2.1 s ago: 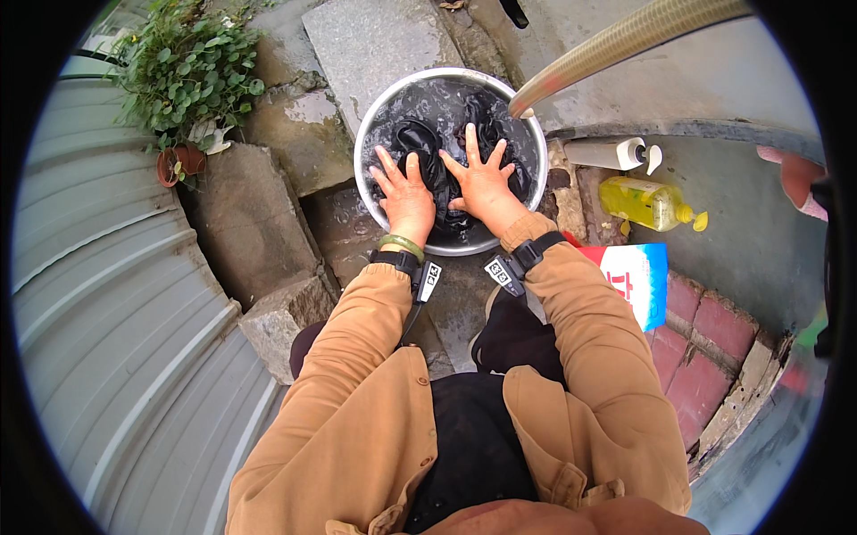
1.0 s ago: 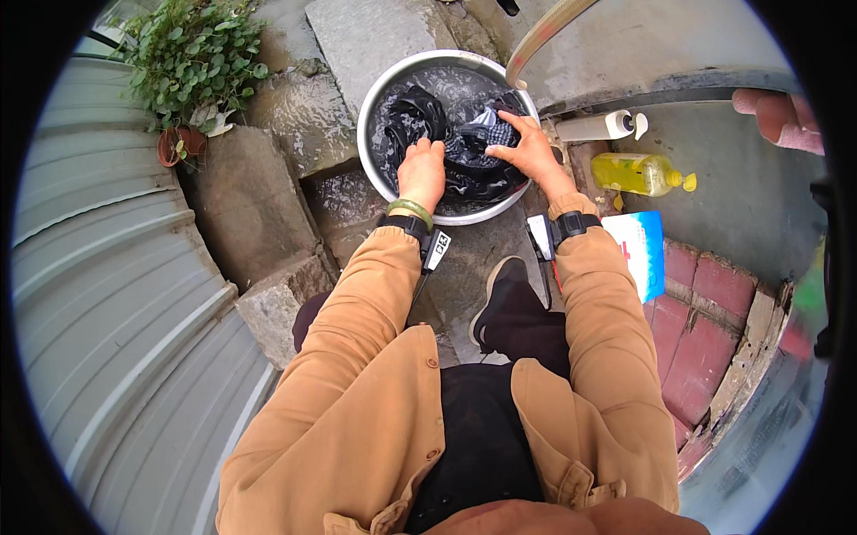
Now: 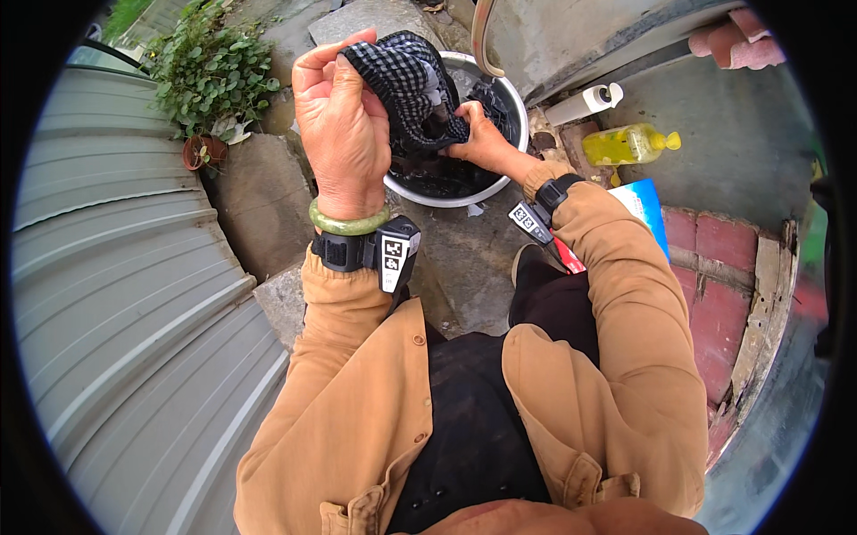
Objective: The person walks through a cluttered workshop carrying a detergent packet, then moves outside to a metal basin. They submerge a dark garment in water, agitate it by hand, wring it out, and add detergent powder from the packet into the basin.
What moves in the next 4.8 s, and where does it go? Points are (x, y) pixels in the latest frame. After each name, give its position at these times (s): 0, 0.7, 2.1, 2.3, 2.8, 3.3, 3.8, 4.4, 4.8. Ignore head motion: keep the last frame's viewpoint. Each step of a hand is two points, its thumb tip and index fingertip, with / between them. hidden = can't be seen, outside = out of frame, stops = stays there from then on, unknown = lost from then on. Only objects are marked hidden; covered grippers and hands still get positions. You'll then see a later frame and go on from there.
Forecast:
black garment with checked waistband: (418, 107) (458, 143) (471, 69) (489, 57) (462, 79) (540, 59) (463, 137) (451, 167) (465, 165)
left hand: (343, 51)/(338, 45) (446, 129)/(440, 115) (610, 266)/(626, 252) (657, 294)/(663, 299) (543, 265)/(552, 280) (375, 100)/(385, 102) (408, 128)/(384, 127) (429, 185)/(425, 146) (438, 157)/(435, 139)
right hand: (443, 149)/(459, 111) (475, 146)/(474, 125) (506, 8)/outside (514, 20)/(502, 2) (497, 18)/(498, 17) unknown

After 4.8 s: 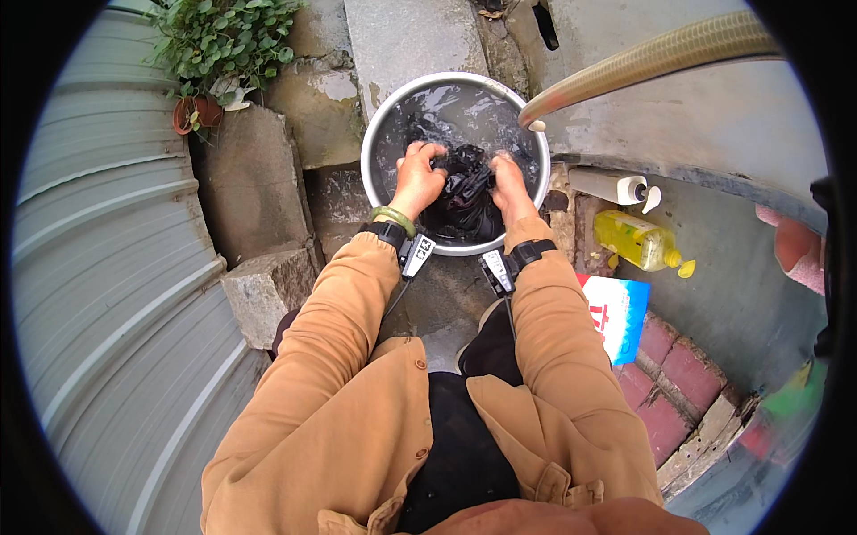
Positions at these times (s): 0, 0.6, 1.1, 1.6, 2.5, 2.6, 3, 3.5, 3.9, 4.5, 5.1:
black garment with checked waistband: (465, 187) (467, 203) (478, 191) (475, 186) (484, 182) (489, 195) (477, 173) (461, 186) (455, 179) (469, 193) (445, 176)
left hand: (439, 173)/(442, 154) (482, 236)/(474, 227) (468, 232)/(459, 199) (478, 228)/(472, 213) (489, 233)/(471, 217) (485, 231)/(468, 218) (472, 202)/(456, 192) (442, 177)/(423, 154) (490, 230)/(477, 224) (485, 240)/(480, 209) (404, 138)/(422, 136)
right hand: (488, 155)/(486, 147) (445, 177)/(456, 147) (464, 139)/(470, 129) (467, 195)/(473, 179) (474, 192)/(475, 178) (468, 184)/(470, 168) (485, 114)/(491, 118) (481, 171)/(469, 174) (492, 157)/(501, 138) (448, 167)/(457, 144) (454, 161)/(443, 160)

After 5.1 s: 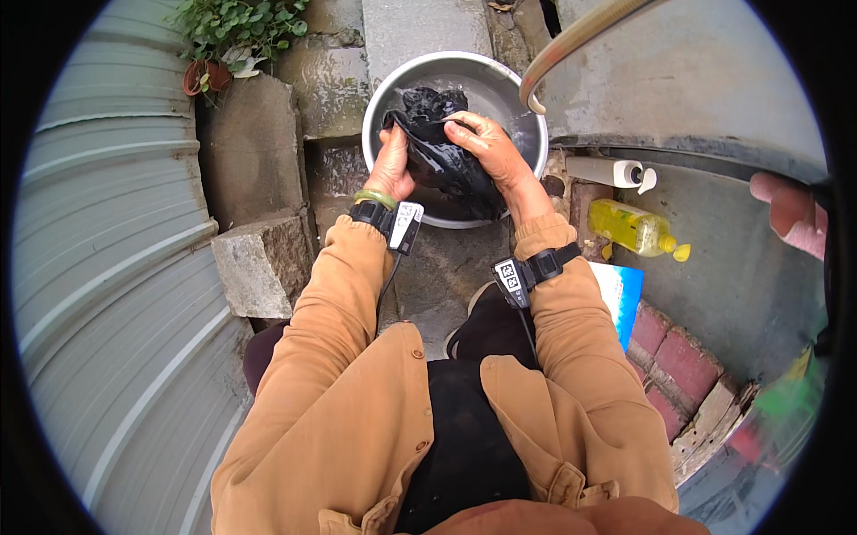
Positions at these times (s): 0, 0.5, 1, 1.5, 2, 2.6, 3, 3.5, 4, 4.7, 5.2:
black garment with checked waistband: (442, 150) (435, 135) (447, 134) (440, 142) (433, 135) (446, 142) (431, 137) (450, 162) (475, 139) (469, 131) (459, 140)
left hand: (402, 113)/(420, 114) (435, 142)/(428, 129) (433, 169)/(422, 130) (428, 157)/(408, 125) (394, 99)/(433, 108) (435, 135)/(427, 114) (454, 199)/(449, 177) (432, 151)/(397, 141) (435, 138)/(423, 113) (417, 64)/(404, 56) (423, 100)/(434, 89)
right hand: (450, 131)/(440, 132) (476, 119)/(478, 125) (443, 170)/(448, 131) (445, 145)/(457, 130) (454, 104)/(438, 109) (500, 114)/(498, 125) (433, 151)/(435, 119) (463, 121)/(476, 114) (550, 109)/(532, 114) (582, 109)/(561, 104) (479, 125)/(493, 104)

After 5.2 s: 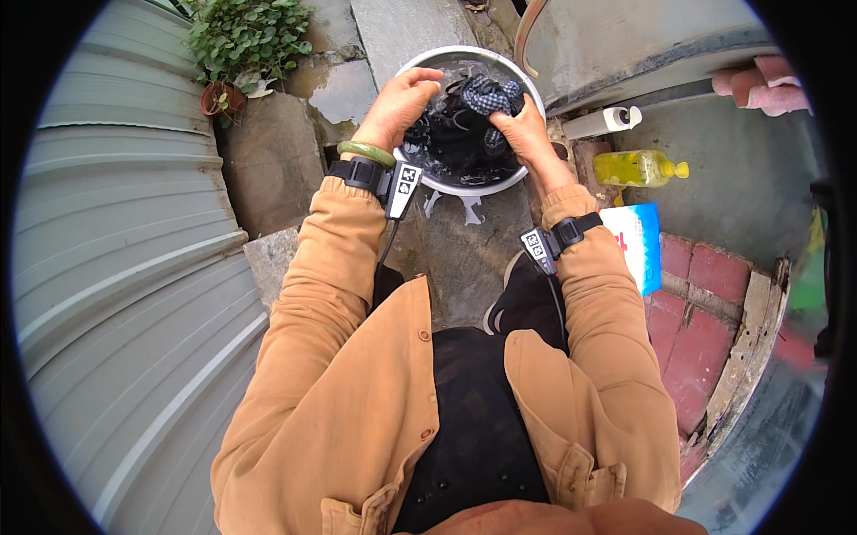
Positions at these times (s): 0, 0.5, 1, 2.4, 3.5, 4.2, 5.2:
black garment with checked waistband: (471, 123) (485, 94) (506, 47) (432, 71) (399, 70) (306, 59) (307, 68)
round metal basin: (466, 122) (466, 122) (466, 122) (466, 122) (466, 122) (462, 108) (394, 101)
left hand: (439, 87)/(445, 79) (393, 51)/(399, 52) (420, 68)/(417, 62) (389, 37)/(424, 33) (345, 63)/(371, 63) (262, 78)/(291, 56) (274, 93)/(301, 66)

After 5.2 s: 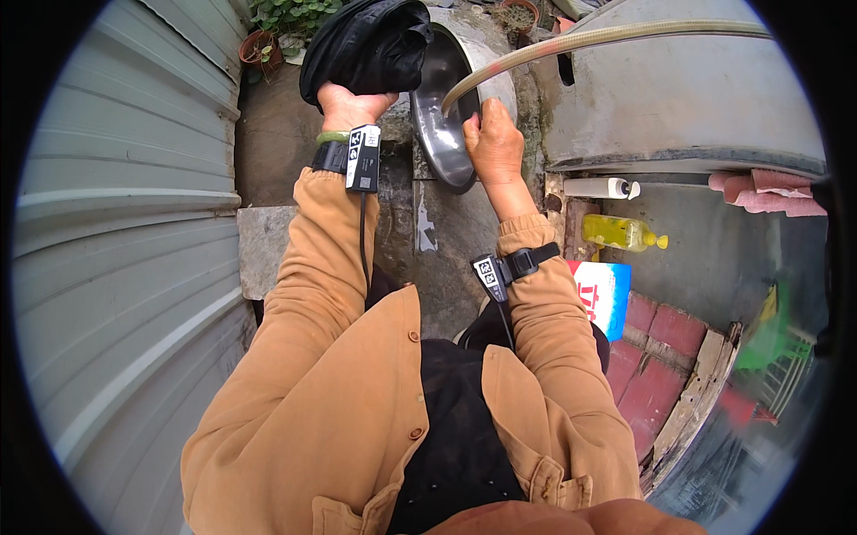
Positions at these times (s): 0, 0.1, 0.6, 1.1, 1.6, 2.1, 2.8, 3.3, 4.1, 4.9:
black garment with checked waistband: (366, 48) (381, 47) (475, 101) (505, 152) (546, 139) (529, 135) (495, 145) (507, 149) stops
round metal basin: (455, 107) (467, 106) (505, 152) (497, 147) stops
red, white and blue detergent packet: (599, 297) (599, 297) (599, 297) (599, 297) (599, 297) (599, 297) (599, 297) (578, 283) (607, 179) (610, 173)
left hand: (326, 59)/(359, 44) (339, 56)/(370, 43) (438, 106)/(462, 113) (451, 130)/(441, 151) (497, 146)/(479, 134) (481, 114)/(481, 115) (444, 170)/(451, 158) (493, 180)/(478, 176) (543, 254)/(558, 231) (603, 273)/(608, 243)
right hand: (473, 115)/(485, 114) (481, 118)/(492, 114) (538, 195)/(537, 202) (534, 159)/(544, 151) (583, 130)/(595, 121) (568, 147)/(572, 145) (573, 209)/(583, 209) (613, 266)/(610, 272) (658, 225)/(668, 192) (578, 248)/(584, 239)

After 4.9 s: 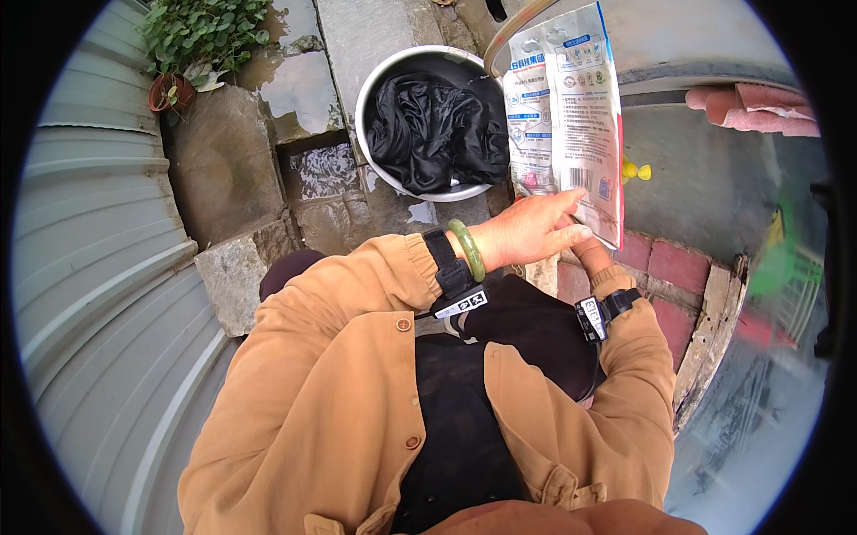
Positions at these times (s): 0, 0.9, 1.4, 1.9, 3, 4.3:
red, white and blue detergent packet: (565, 127) (558, 132) (567, 135) (582, 126) (562, 124) (614, 212)
left hand: (581, 235)/(581, 196) (479, 220)/(465, 224) (477, 216)/(464, 222) (485, 193)/(488, 200) (482, 154)/(492, 156) (494, 166)/(497, 148)
right hand: (552, 200)/(558, 188) (559, 208)/(558, 197) (564, 213)/(565, 203) (570, 207)/(563, 193) (554, 211)/(545, 204) (627, 241)/(624, 239)

